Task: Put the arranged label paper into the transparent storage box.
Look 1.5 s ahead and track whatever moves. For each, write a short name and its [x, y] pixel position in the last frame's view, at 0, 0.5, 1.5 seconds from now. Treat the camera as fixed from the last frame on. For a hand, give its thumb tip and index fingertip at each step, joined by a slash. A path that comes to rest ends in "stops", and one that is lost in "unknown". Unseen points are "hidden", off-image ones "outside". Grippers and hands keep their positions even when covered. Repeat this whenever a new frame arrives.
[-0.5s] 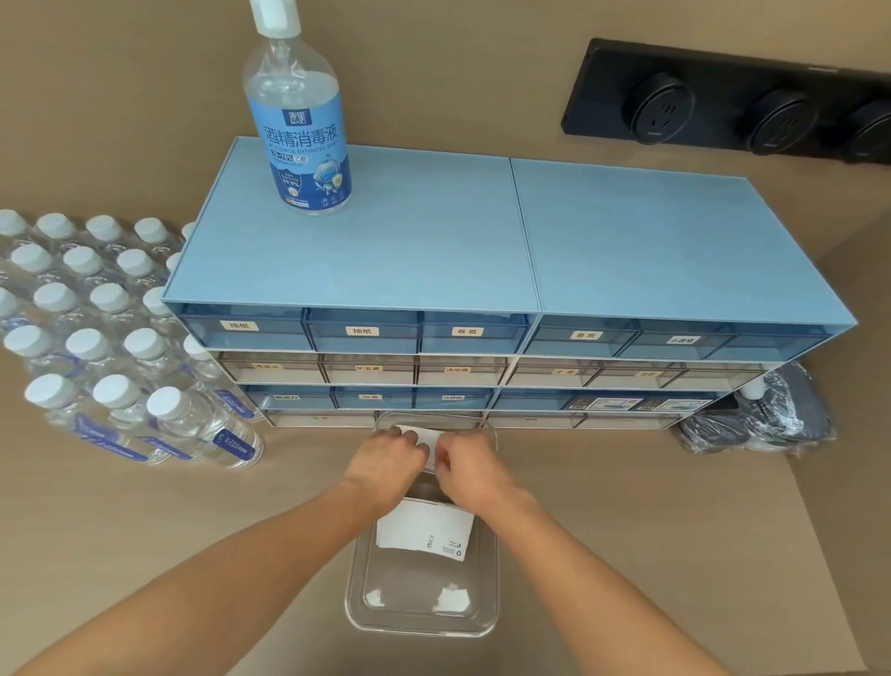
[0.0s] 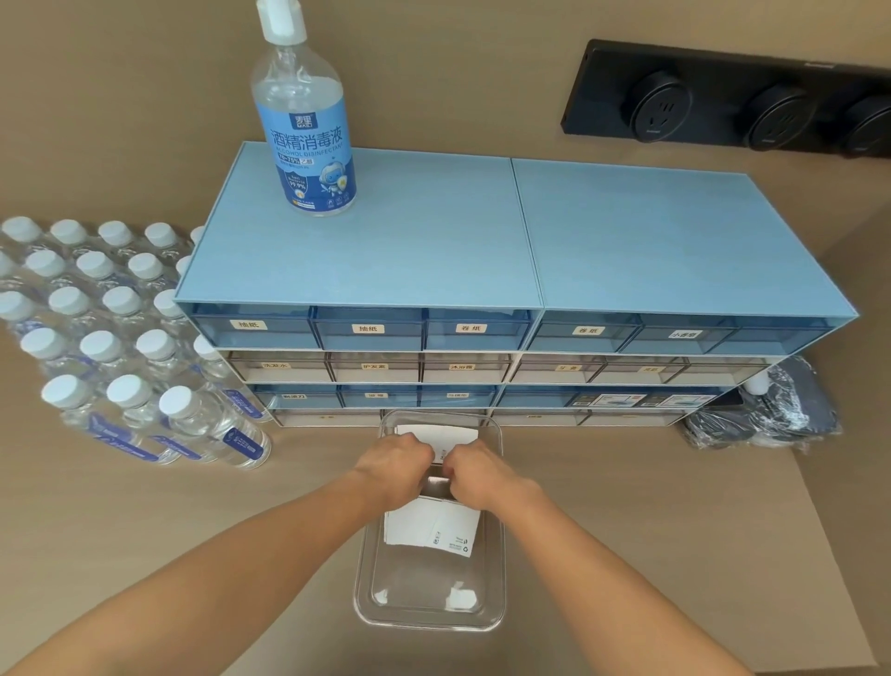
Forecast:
left hand: [416, 465]/[415, 464] [419, 535]/[417, 494] [394, 527]/[408, 487]
right hand: [462, 476]/[451, 477] [452, 560]/[458, 499] [468, 524]/[457, 487]

